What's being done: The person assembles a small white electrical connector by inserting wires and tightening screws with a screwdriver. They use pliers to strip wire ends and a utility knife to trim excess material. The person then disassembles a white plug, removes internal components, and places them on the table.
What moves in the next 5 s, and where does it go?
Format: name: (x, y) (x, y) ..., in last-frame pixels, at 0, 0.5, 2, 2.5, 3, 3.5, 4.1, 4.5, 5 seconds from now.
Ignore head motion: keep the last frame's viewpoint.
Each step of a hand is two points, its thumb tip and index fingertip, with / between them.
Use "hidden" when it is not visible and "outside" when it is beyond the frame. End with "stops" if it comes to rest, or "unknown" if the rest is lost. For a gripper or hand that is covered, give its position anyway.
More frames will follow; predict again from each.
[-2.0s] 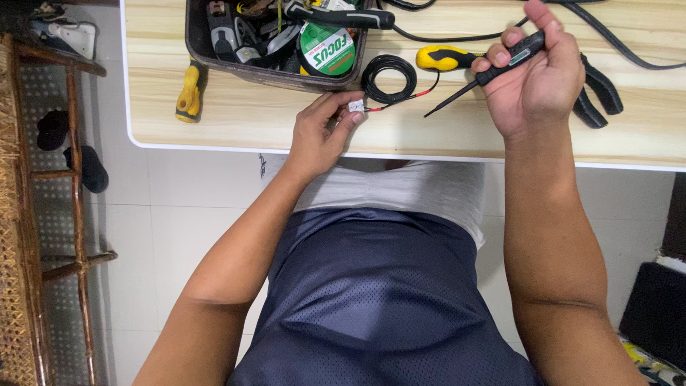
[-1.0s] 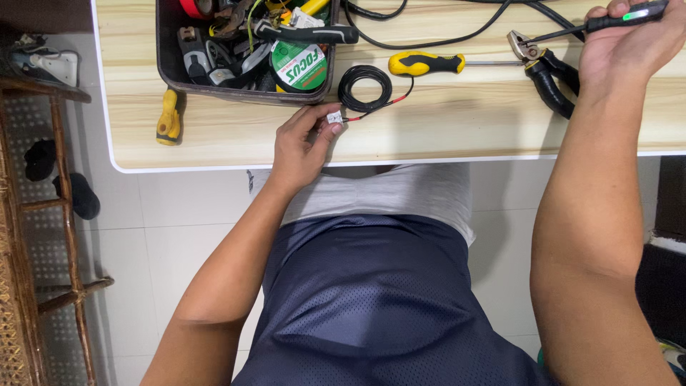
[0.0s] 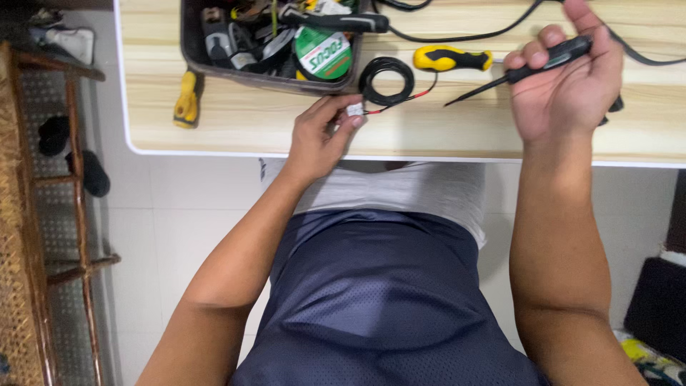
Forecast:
black tester screwdriver: (525, 71) (411, 100) (394, 82) (362, 109) (378, 121) (400, 126) (404, 125) (402, 126) (392, 120)
coiled black wire with red ends: (387, 81) (383, 76) (380, 91) (372, 80) (384, 88) (387, 88) (386, 89) stops
right hand: (603, 33)/(570, 14) (385, 109)/(383, 95) (391, 81)/(398, 58) (365, 116)/(350, 94) (385, 137)/(381, 116) (398, 141)/(404, 124) (403, 136)/(406, 119) (401, 135)/(414, 127) (392, 125)/(413, 130)

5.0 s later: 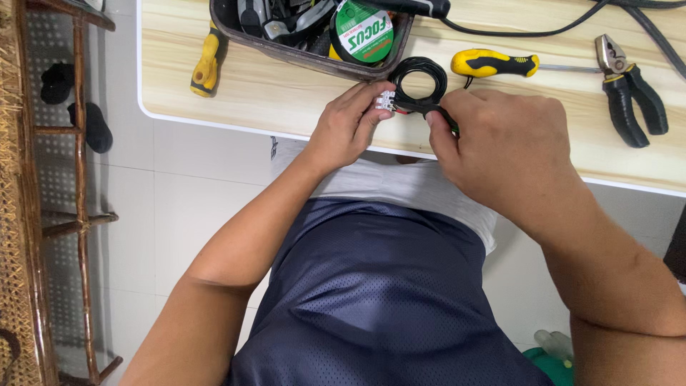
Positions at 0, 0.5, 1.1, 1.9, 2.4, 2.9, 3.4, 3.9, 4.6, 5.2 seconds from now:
black tester screwdriver: (431, 112) (451, 105) (445, 103) (448, 110) (435, 109) (428, 103) (413, 105) (422, 104) (416, 105) (425, 103)
right hand: (431, 117)/(452, 125) (439, 105)/(454, 102) (454, 128)/(428, 115) (451, 120)/(458, 105) (441, 121)/(447, 109) (433, 126)/(425, 110) (416, 117)/(439, 115) (436, 127)/(423, 119) (421, 120)/(441, 113) (438, 122)/(424, 115)

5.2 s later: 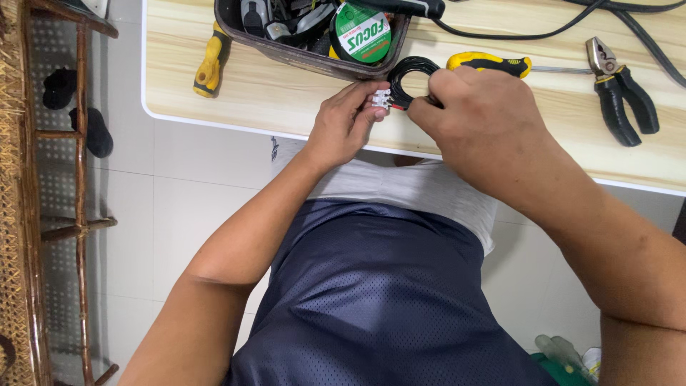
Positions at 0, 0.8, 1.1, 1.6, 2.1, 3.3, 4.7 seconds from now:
black tester screwdriver: (422, 102) (436, 96) (408, 94) (411, 90) (410, 93) (489, 79) (421, 105)
left hand: (382, 108)/(385, 84) (382, 111)/(383, 87) (387, 120)/(384, 97) (393, 108)/(398, 90) (386, 106)/(398, 89) (397, 103)/(392, 65) (390, 108)/(397, 81)
right hand: (435, 120)/(422, 113) (434, 105)/(454, 93) (402, 109)/(406, 101) (406, 103)/(414, 95) (404, 106)/(413, 96) (480, 93)/(501, 76) (445, 117)/(441, 112)

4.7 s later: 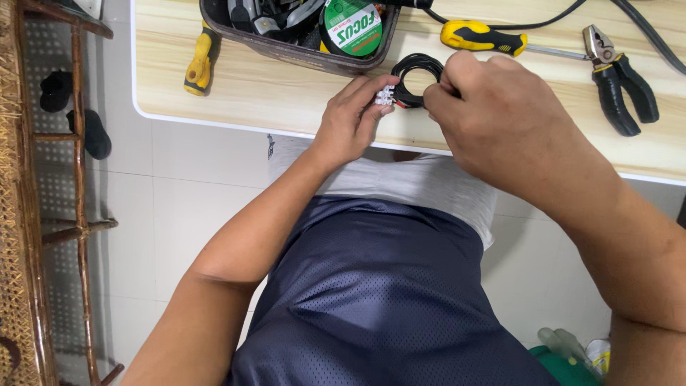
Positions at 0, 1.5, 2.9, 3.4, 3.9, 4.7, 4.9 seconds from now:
black tester screwdriver: (420, 101) (431, 94) (441, 105) (444, 100) (445, 108) (481, 99) (442, 111)
right hand: (444, 112)/(440, 107) (454, 107)/(454, 93) (431, 120)/(471, 103) (446, 125)/(468, 81) (425, 125)/(469, 101) (486, 102)/(516, 77) (416, 104)/(421, 86)

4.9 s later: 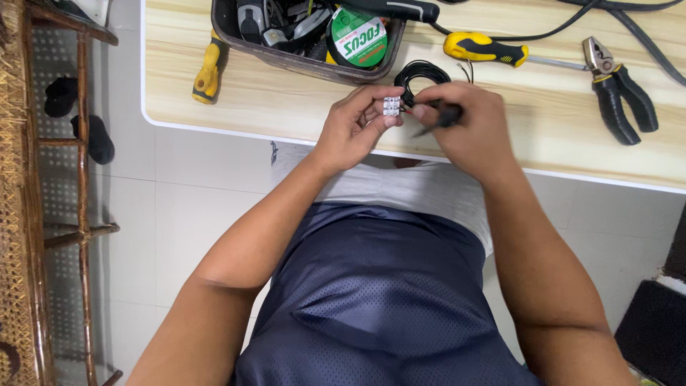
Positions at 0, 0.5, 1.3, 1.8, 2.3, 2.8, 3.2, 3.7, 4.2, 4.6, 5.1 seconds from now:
black tester screwdriver: (442, 118) (421, 110) (437, 89) (457, 110) (451, 110) (446, 113) (416, 119) (413, 118) (441, 128) (570, 86) (467, 27)
coiled black wire with red ends: (421, 76) (417, 71) (418, 81) (421, 81) (420, 82) (421, 82) (423, 82) (424, 83) (424, 82) (425, 84) (403, 73)
left hand: (395, 121)/(400, 91) (393, 119)/(398, 89) (395, 119)/(395, 88) (397, 117)/(400, 85) (397, 118)/(398, 85) (397, 118)/(399, 87) (399, 121)/(399, 90) (399, 119)/(398, 90) (402, 119)/(401, 91) (393, 130)/(394, 102) (348, 62)/(319, 18)
right hand: (416, 112)/(421, 94) (403, 110)/(410, 103) (437, 107)/(454, 79) (469, 122)/(472, 104) (461, 119)/(470, 104) (449, 119)/(472, 117) (424, 126)/(447, 122) (421, 128)/(441, 127) (443, 142)/(462, 133) (569, 106)/(585, 66) (448, 45)/(469, 41)

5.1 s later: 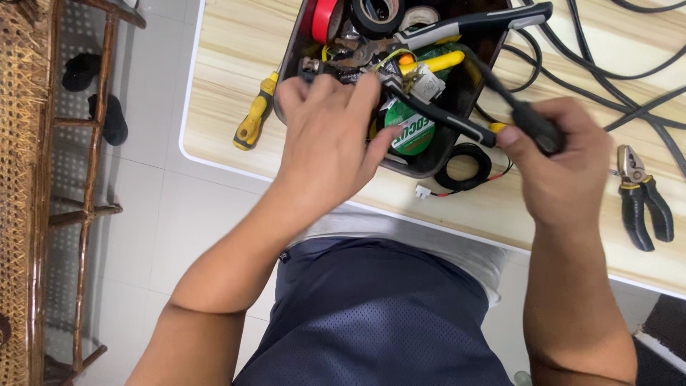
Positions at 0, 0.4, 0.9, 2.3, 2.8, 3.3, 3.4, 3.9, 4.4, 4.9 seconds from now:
black tester screwdriver: (521, 112) (559, 37) (477, 131) hidden hidden hidden hidden hidden hidden hidden
large cutters with black and gray handles: (413, 66) (406, 63) (400, 144) stops
adjustable wrench with black grip: hidden hidden (402, 72) (402, 72) (402, 72) (402, 72) (402, 72) (385, 59) (387, 58) (393, 54)
left hand: (393, 130)/(374, 87) (386, 121)/(377, 64) (373, 177)/(411, 135) (378, 104)/(370, 79) (364, 105)/(367, 82) (363, 110)/(368, 80) (362, 111)/(368, 81) (358, 108)/(367, 72) (364, 109)/(372, 71) (367, 105)/(374, 66)
right hand: (498, 126)/(519, 124) (531, 45)/(544, 37) (446, 133)/(463, 116) (419, 20)/(408, 30) (438, 51)/(433, 30) (440, 56)/(425, 28) (440, 54)/(425, 26) (416, 29)/(416, 21) (414, 30)/(431, 13) outside

